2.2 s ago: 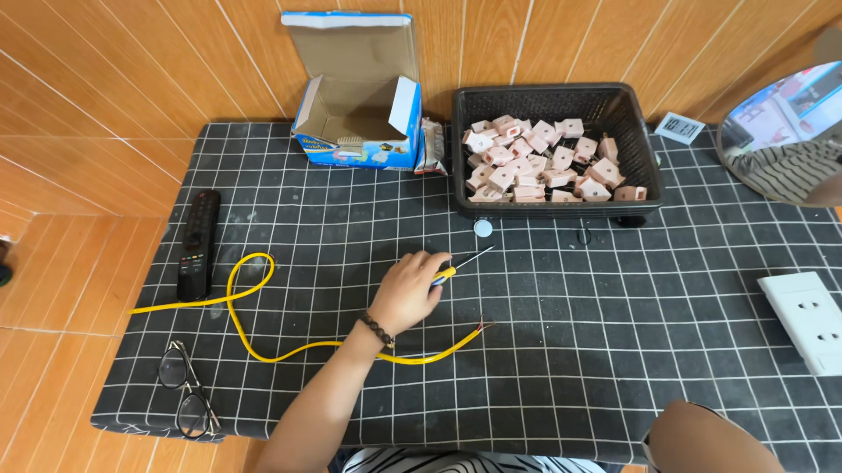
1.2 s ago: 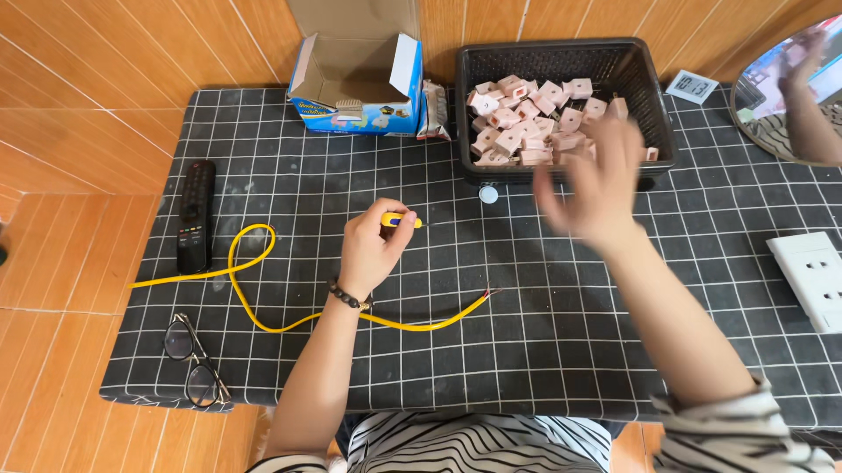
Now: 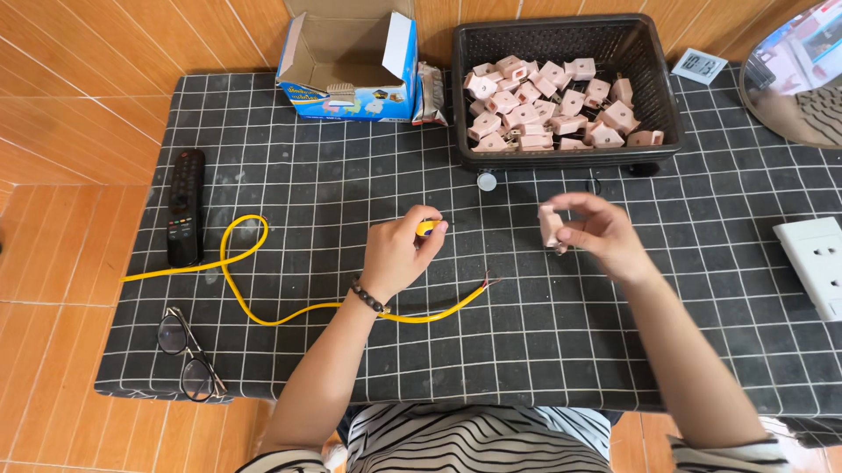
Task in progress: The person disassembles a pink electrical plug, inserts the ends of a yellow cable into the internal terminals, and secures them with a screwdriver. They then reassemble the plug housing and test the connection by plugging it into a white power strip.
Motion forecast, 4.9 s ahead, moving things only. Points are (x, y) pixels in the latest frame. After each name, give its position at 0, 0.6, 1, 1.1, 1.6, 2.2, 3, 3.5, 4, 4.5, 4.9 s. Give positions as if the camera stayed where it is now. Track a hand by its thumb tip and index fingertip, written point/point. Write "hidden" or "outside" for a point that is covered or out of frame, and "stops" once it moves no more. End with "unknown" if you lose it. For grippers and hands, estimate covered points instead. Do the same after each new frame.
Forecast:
yellow-handled screwdriver: (429, 227) (446, 231) (415, 237) (430, 240) (462, 251) (455, 232) (473, 240) (484, 253) (492, 256) (478, 254) (465, 248)
pink plug body: (550, 226) (556, 217) (558, 219) (560, 218) (562, 214) (566, 211) (571, 226) (560, 227) (555, 228) (550, 232) (544, 243)
left hand: (443, 226)/(438, 219) (447, 237)/(448, 230) (428, 228)/(424, 235) (438, 232)/(435, 235) (464, 252)/(465, 244) (437, 239)/(445, 228) (465, 248)/(473, 232) (479, 262)/(491, 245) (482, 267)/(495, 258) (473, 263)/(483, 245) (457, 242)/(466, 237)
right hand: (559, 227)/(556, 195) (561, 233)/(560, 192) (558, 236)/(557, 195) (560, 236)/(558, 195) (566, 228)/(562, 196) (582, 221)/(555, 195) (564, 236)/(547, 217) (578, 233)/(539, 211) (571, 238)/(541, 210) (555, 247)/(544, 214) (544, 262)/(540, 221)

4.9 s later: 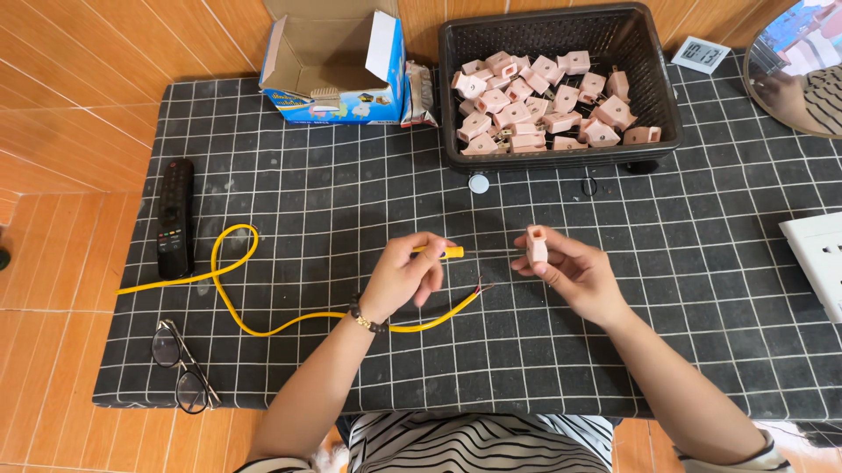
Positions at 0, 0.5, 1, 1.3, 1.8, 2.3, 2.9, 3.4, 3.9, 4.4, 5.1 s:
pink plug body: (537, 246) (536, 246) (540, 238) (533, 244) (534, 239) (538, 235) (536, 238) (534, 237) (532, 239) (538, 239) (544, 224)
left hand: (445, 247)/(455, 241) (445, 245)/(455, 242) (448, 249)/(460, 235) (446, 242)/(456, 238) (452, 247)/(457, 235) (451, 248)/(459, 231) (451, 246)/(455, 228) (453, 250)/(460, 233) (450, 246)/(458, 240) (457, 255)/(461, 236) (462, 255)/(467, 234)
right hand: (537, 266)/(532, 224) (532, 265)/(531, 223) (534, 262)/(533, 219) (528, 264)/(528, 220) (528, 259)/(528, 217) (530, 258)/(531, 214) (527, 261)/(526, 218) (526, 259)/(527, 218) (526, 261)/(527, 218) (528, 262)/(529, 218) (531, 241)/(544, 210)

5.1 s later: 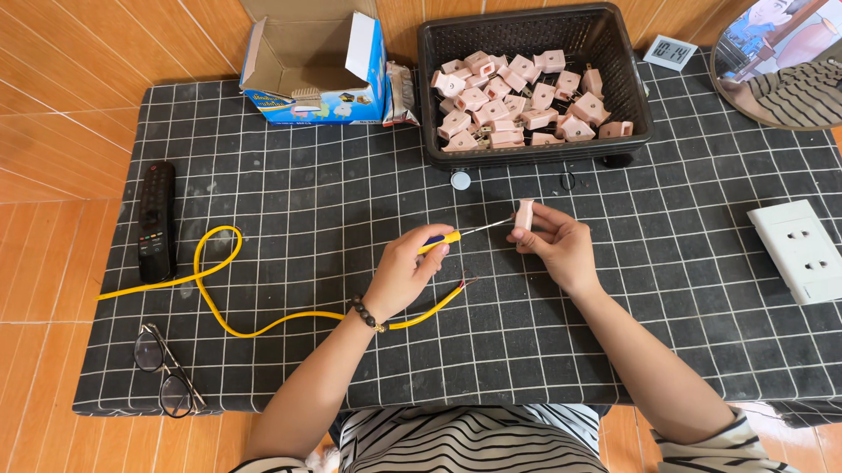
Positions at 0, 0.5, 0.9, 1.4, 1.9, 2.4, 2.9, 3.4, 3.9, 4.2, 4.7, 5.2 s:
yellow-handled screwdriver: (449, 238) (456, 241) (446, 232) (443, 235) (443, 236) (440, 234) (436, 233) (443, 236) (432, 232) (433, 233) (433, 234) (442, 248)
pink plug body: (524, 217) (524, 214) (536, 205) (535, 210) (552, 200) (542, 197) stops
brass plug prong: hidden hidden (515, 227) hidden hidden hidden hidden hidden hidden hidden hidden (539, 218)
right hand: (512, 234)/(524, 204) (509, 229)/(528, 202) (528, 216)/(532, 194) (531, 221)/(531, 202) (554, 210)/(555, 191) (556, 209)/(564, 190) (537, 236)/(537, 209) (528, 234)/(520, 220) (530, 232)/(527, 226) (537, 229)/(535, 219) stops

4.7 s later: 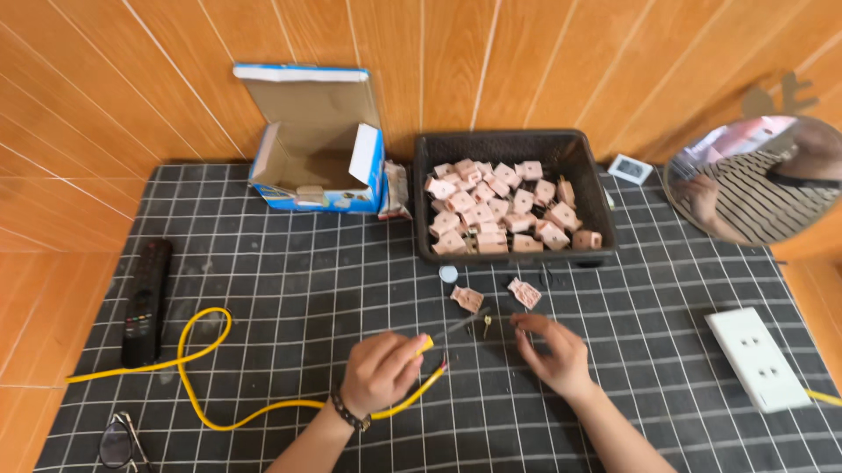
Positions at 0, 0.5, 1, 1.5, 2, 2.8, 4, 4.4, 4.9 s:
yellow-handled screwdriver: (425, 344) (433, 357) (436, 356) (433, 359) (425, 337) (437, 345) (433, 339) stops
brass plug prong: hidden (522, 327) (509, 334) (516, 331) (516, 320) (513, 323) (506, 329) (503, 330) (500, 332)
left hand: (422, 358)/(428, 340) (427, 365)/(434, 351) (429, 365)/(437, 352) (430, 362)/(436, 351) (433, 348)/(434, 328) (439, 352)/(445, 338) (429, 342)/(438, 330) stops
right hand: (521, 336)/(522, 331) (518, 335)/(518, 331) (512, 340)/(510, 339) (517, 337)/(515, 332) (524, 318)/(519, 313) (517, 324)/(514, 317) (506, 329)/(505, 326) stops

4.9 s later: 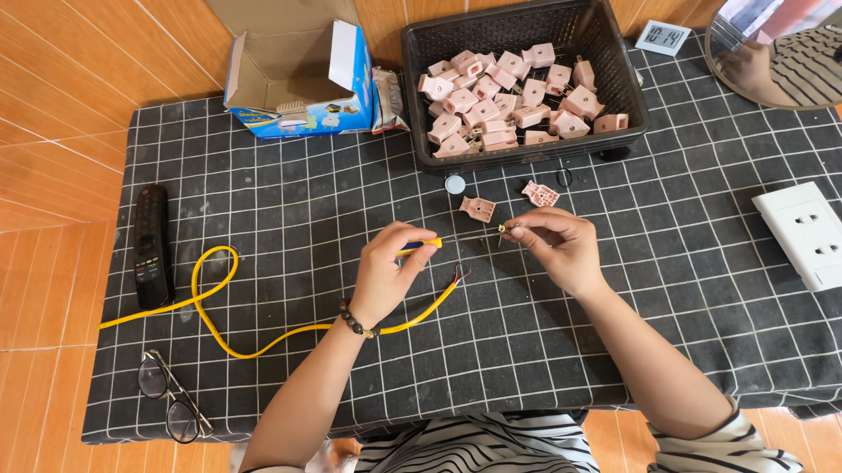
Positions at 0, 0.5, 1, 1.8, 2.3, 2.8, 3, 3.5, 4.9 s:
yellow-handled screwdriver: (430, 244) (413, 233) (412, 232) (415, 235) (423, 241) (432, 254) stops
brass plug prong: (509, 233) (536, 204) (543, 221) hidden hidden hidden hidden hidden hidden
brass plug prong: (500, 233) (500, 233) (500, 233) (498, 236) (526, 214) (520, 224) stops
left hand: (432, 246)/(435, 232) (415, 231)/(418, 223) (413, 230)/(416, 222) (415, 233)/(418, 225) (428, 242)/(430, 228) (436, 258)/(438, 242) (436, 256)/(440, 243) stops
right hand: (509, 231)/(507, 226) (535, 206)/(536, 198) (527, 221)/(529, 212) (502, 238)/(499, 236) (531, 213)/(526, 207) (528, 220)/(520, 215) (527, 223)/(517, 218) (521, 228)/(514, 222) (521, 227)/(519, 223)

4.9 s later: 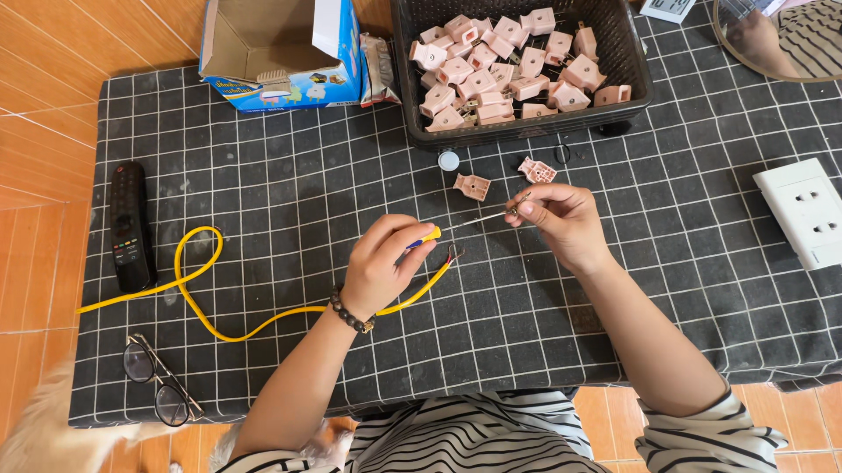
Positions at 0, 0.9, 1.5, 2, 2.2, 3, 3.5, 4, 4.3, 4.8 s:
yellow-handled screwdriver: (430, 235) (431, 235) (429, 234) (429, 233) (430, 232) (428, 231) (435, 230) (427, 227) (422, 230) (375, 209)
left hand: (431, 239)/(434, 228) (430, 237)/(434, 230) (429, 236)/(434, 228) (430, 237)/(434, 228) (428, 237)/(435, 228) (428, 234)/(435, 224) (426, 232)/(437, 219) (424, 229)/(431, 212) (418, 225)/(423, 215) (381, 214)/(377, 201)

